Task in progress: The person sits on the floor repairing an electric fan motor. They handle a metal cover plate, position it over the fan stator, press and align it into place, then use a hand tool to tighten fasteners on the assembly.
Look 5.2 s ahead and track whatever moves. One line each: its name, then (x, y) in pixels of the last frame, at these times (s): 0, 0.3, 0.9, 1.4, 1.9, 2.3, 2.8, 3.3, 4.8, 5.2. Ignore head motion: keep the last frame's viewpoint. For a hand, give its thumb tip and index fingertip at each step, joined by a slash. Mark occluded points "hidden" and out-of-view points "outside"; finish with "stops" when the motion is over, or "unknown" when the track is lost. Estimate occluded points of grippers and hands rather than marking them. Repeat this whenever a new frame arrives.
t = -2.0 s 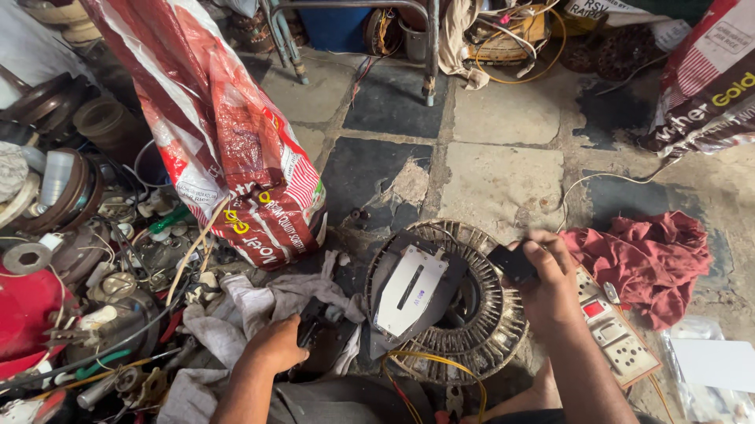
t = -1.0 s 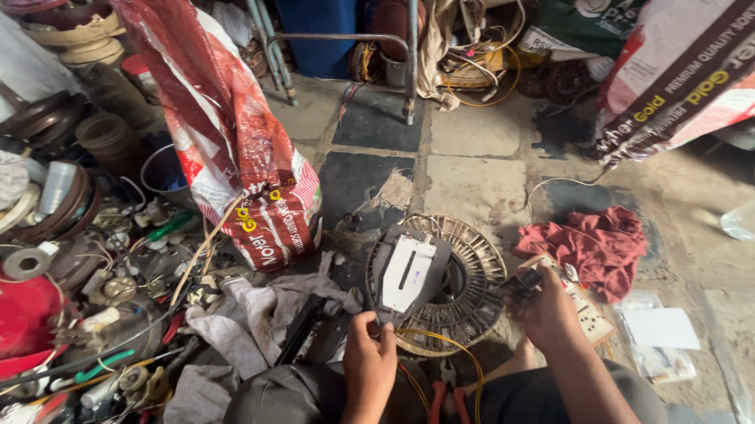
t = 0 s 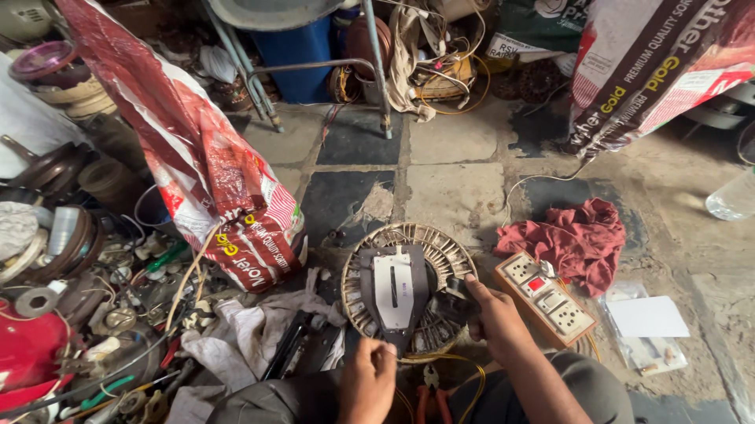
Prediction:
iron soleplate with white slotted plate: (394, 290) (392, 277) (409, 305) stops
black and metal terminal socket: (454, 303) (433, 296) (395, 248) (395, 251) (389, 247) (400, 252) (404, 255) stops
left hand: (390, 347)/(383, 352) (401, 304)/(396, 279) (371, 255)/(370, 246) (377, 258)/(375, 251) (371, 257)/(367, 249) (384, 265)/(381, 254) (387, 267)/(387, 254) stops
right hand: (473, 276)/(464, 296) (445, 261)/(442, 286) (436, 261)/(433, 255) (423, 267)/(423, 261) (416, 274)/(417, 266) (417, 277)/(420, 270) (418, 280)/(421, 271) (422, 279)/(426, 267) (423, 275)/(423, 254) (418, 276)/(422, 251)

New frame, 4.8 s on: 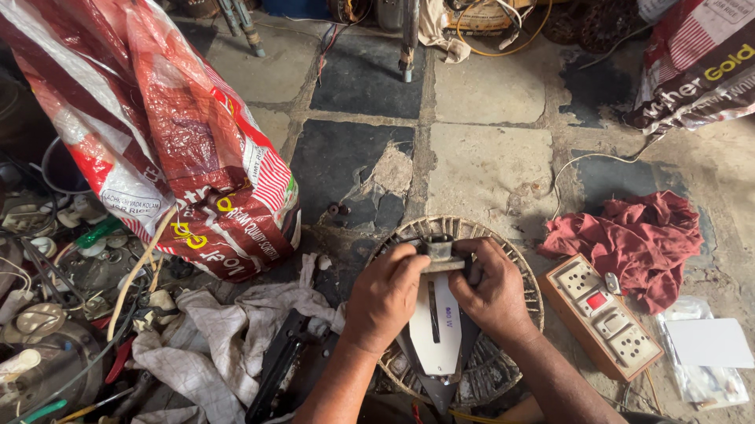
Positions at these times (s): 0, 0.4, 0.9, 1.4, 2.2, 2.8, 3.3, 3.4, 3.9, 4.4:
iron soleplate with white slotted plate: (435, 318) (435, 317) (436, 317) (439, 311) (449, 302) stops
black and metal terminal socket: (439, 253) (437, 250) (435, 246) (441, 241) (451, 232) (451, 232) (455, 232) stops
left hand: (417, 266)/(422, 255) (413, 266)/(419, 250) (413, 264)/(415, 250) (417, 258)/(421, 246) (424, 251)/(430, 240) (422, 252)/(431, 242) (429, 256)/(436, 245) (430, 251)/(437, 242) stops
right hand: (456, 274)/(458, 247) (449, 275)/(456, 243) (447, 272)/(459, 253) (447, 266)/(452, 254) (459, 253)/(467, 250) stops

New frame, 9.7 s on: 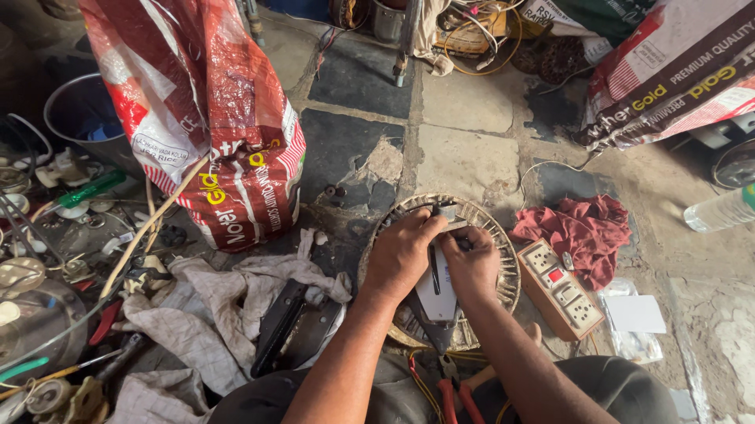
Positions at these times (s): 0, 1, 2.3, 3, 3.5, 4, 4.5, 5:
black and metal terminal socket: (447, 217) (439, 220) (448, 216) (444, 220) (437, 224) (437, 231) (442, 222) (449, 219)
left hand: (426, 231)/(440, 218) (418, 233)/(435, 221) (432, 232)/(444, 223) (423, 235)/(438, 223) (414, 238)/(429, 227) (412, 247)/(426, 235) (419, 235)/(434, 225) (431, 231)/(441, 221)
right hand: (444, 237)/(450, 238) (435, 239)/(442, 241) (446, 234)/(449, 237) (440, 239)/(447, 241) (519, 222)/(516, 216) (490, 222)/(490, 225) (466, 241)/(469, 237) (446, 239)/(459, 239)

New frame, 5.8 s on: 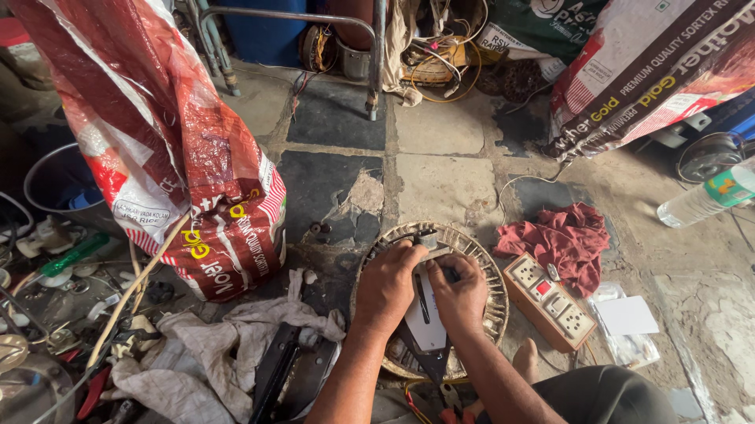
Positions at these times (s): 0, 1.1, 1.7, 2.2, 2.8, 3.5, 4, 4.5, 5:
iron soleplate with white slotted plate: (425, 312) (424, 311) (424, 311) (424, 310) (423, 310) (426, 307) (424, 306) (415, 316) (410, 322)
black and metal terminal socket: (429, 245) (429, 245) (430, 244) (431, 244) (428, 244) (428, 243) (426, 245) (414, 255) (408, 263)
left hand: (409, 259)/(421, 248) (409, 260)/(420, 249) (409, 262)/(421, 250) (410, 261)/(420, 249) (410, 260)/(419, 250) (409, 258)/(417, 248) (406, 260)/(413, 249) (391, 272)/(401, 259) (389, 272)/(395, 262)
right hand: (429, 266)/(436, 267) (428, 266)/(436, 267) (431, 266)/(437, 265) (428, 264)/(437, 265) (430, 262)/(436, 263) (444, 264)/(448, 253) (521, 256)/(523, 243) (563, 263)/(562, 253) (433, 284)/(433, 249)

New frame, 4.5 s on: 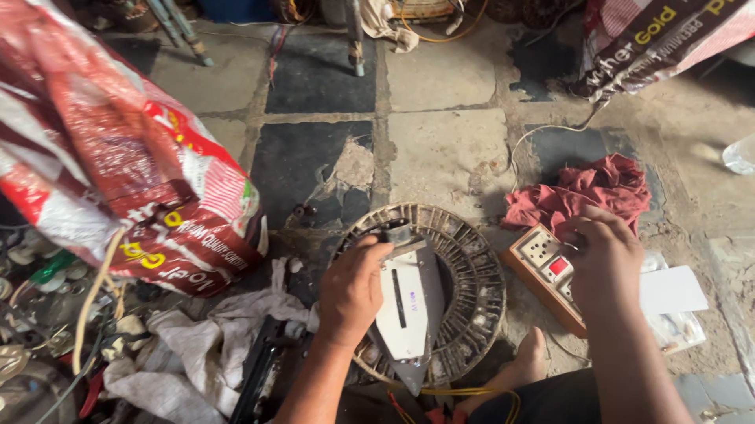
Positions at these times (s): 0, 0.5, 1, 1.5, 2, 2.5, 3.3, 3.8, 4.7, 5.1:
black and metal terminal socket: (400, 237) (396, 245) (399, 246) (403, 238) (410, 230) (415, 227) (415, 226) (411, 229) (407, 237) (410, 229)
left hand: (375, 257)/(384, 243) (373, 257)/(379, 246) (374, 256)/(383, 247) (380, 252)/(385, 241) (384, 248)/(395, 235) (390, 246)/(397, 235) (391, 247)/(400, 236) (388, 251)/(397, 239) (384, 258)/(391, 247) (386, 247)/(395, 236)
right hand: (589, 229)/(589, 216) (427, 265)/(425, 226) (417, 258)/(417, 239) (417, 267)/(421, 227) (414, 251)/(426, 249) (415, 246)/(428, 243) (420, 245)/(427, 244) (503, 215)/(503, 206) (483, 196)/(488, 194) (453, 249)/(454, 240)

